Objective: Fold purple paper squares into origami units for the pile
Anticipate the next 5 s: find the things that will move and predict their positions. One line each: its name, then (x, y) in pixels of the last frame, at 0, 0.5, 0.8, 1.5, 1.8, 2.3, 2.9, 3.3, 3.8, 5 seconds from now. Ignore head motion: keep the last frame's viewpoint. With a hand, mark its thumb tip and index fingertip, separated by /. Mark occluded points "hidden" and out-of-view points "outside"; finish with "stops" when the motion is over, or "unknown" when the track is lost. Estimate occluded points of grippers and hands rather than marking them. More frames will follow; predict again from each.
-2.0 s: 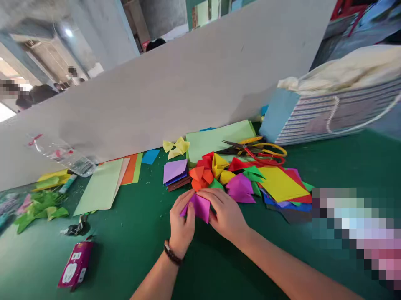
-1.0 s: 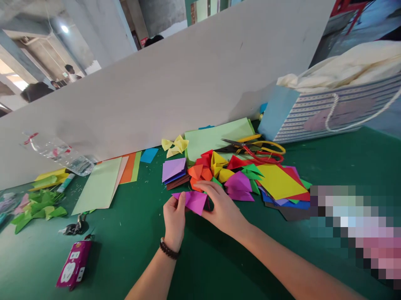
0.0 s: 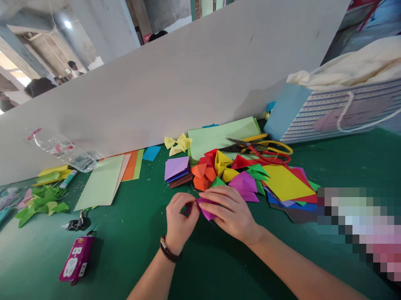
magenta-purple origami unit: (205, 208) (205, 205) (206, 198) (204, 200) (199, 197) (199, 194) (194, 196) (200, 199) (203, 201) (199, 202)
left hand: (194, 202)/(199, 205) (198, 199)/(200, 195) (200, 199)/(200, 194) (191, 197)/(196, 200) (187, 196)/(191, 199) (190, 197)/(190, 193) (188, 203)/(186, 188) (196, 204)/(197, 190) (198, 203)/(196, 191) (192, 197)/(194, 193)
right hand: (208, 207)/(197, 206) (212, 196)/(203, 193) (213, 191)/(208, 188) (212, 187)/(201, 185) (201, 196)/(200, 185) (204, 195)/(201, 180) (199, 205)/(196, 183) (207, 199)/(202, 197) (207, 201)/(203, 195) (200, 200)/(203, 206)

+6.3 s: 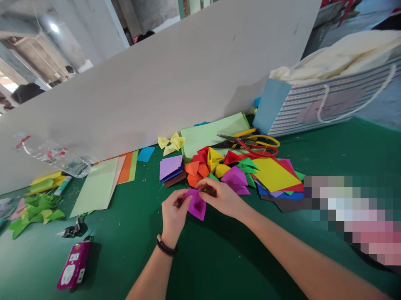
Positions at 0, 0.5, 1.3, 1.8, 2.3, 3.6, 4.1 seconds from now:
left hand: (191, 197)/(192, 193) (185, 199)/(189, 192) (185, 198)/(186, 186) (190, 197)/(187, 193) (187, 197)/(185, 196) (190, 201)/(192, 200) (190, 198)/(191, 201)
right hand: (199, 194)/(197, 192) (199, 203)/(194, 200) (191, 209)/(189, 197) (198, 195)/(195, 191) (201, 200)/(193, 201) (201, 200)/(200, 204) (194, 201)/(197, 204)

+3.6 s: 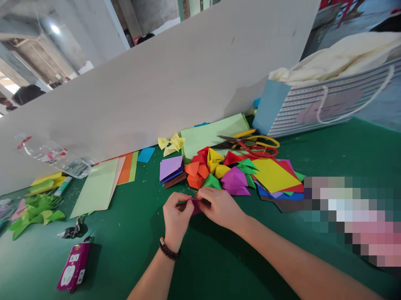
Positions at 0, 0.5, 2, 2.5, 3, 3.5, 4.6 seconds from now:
magenta-purple origami unit: (195, 207) (197, 212) (190, 218) stops
left hand: (190, 201)/(191, 201) (190, 199)/(191, 202) (186, 214)/(196, 206) (184, 216)/(194, 210) stops
right hand: (200, 200)/(200, 205) (194, 201)/(197, 205) (197, 208)/(197, 209) (193, 215)/(193, 216) (197, 205)/(202, 207) (195, 206)/(197, 209) (192, 219)/(196, 220)

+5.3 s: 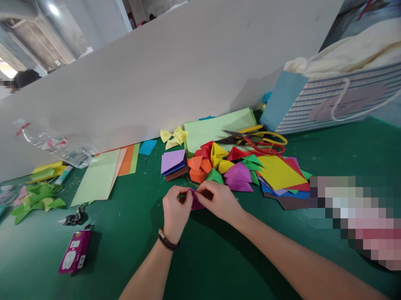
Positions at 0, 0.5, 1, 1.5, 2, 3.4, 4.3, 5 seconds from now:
magenta-purple origami unit: (195, 200) (196, 201) (196, 198) (194, 198) (199, 193) (191, 185) (194, 194) (193, 194)
left hand: (189, 192)/(191, 193) (191, 194)/(194, 197) (196, 193)/(197, 193) (189, 189)/(194, 192) (192, 192)/(196, 188) (195, 193)/(193, 191) (196, 196)/(194, 197) (197, 198)/(195, 194)
right hand: (197, 192)/(199, 196) (200, 194)/(203, 203) (200, 193)/(205, 205) (199, 193)/(203, 201) (201, 185)/(201, 184) (209, 188)/(203, 185) (198, 198)/(197, 190) (199, 197)/(199, 190)

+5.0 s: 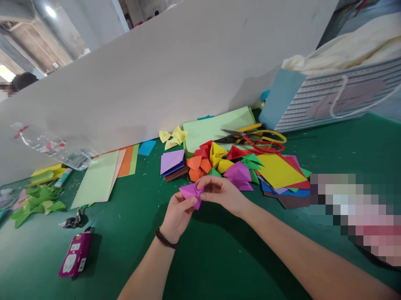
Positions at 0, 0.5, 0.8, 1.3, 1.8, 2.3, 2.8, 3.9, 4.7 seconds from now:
magenta-purple origami unit: (192, 194) (194, 193) (230, 163) (233, 167) (242, 174) stops
lavender paper square: (172, 160) (172, 160) (172, 160) (172, 158) (181, 186) (226, 260) (210, 235) (200, 237) (200, 233)
left hand: (196, 199)/(194, 195) (194, 194)/(194, 200) (171, 180)/(181, 181) (171, 171)/(174, 162) (174, 204)/(184, 204) (186, 258)/(202, 250) (218, 269)/(213, 251) (213, 265)/(210, 266) (209, 260)/(208, 242)
right hand: (199, 198)/(198, 190) (196, 200)/(198, 190) (228, 162)/(228, 157) (229, 163)/(226, 161) (208, 187)/(199, 176) (254, 261)/(242, 258) (228, 231)/(220, 237) (198, 219)/(205, 220) (197, 219)/(206, 219)

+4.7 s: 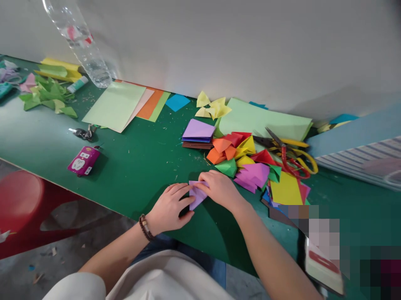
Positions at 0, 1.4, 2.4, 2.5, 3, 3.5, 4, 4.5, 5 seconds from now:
left hand: (191, 211)/(197, 202) (193, 203)/(192, 194) stops
right hand: (195, 183)/(201, 186) (193, 198)/(198, 200) (191, 218)/(195, 219) (193, 222)/(194, 221) (200, 215)/(197, 213) (204, 208)/(203, 206) (204, 203)/(203, 204) (214, 195)/(212, 195) (226, 183)/(223, 181)

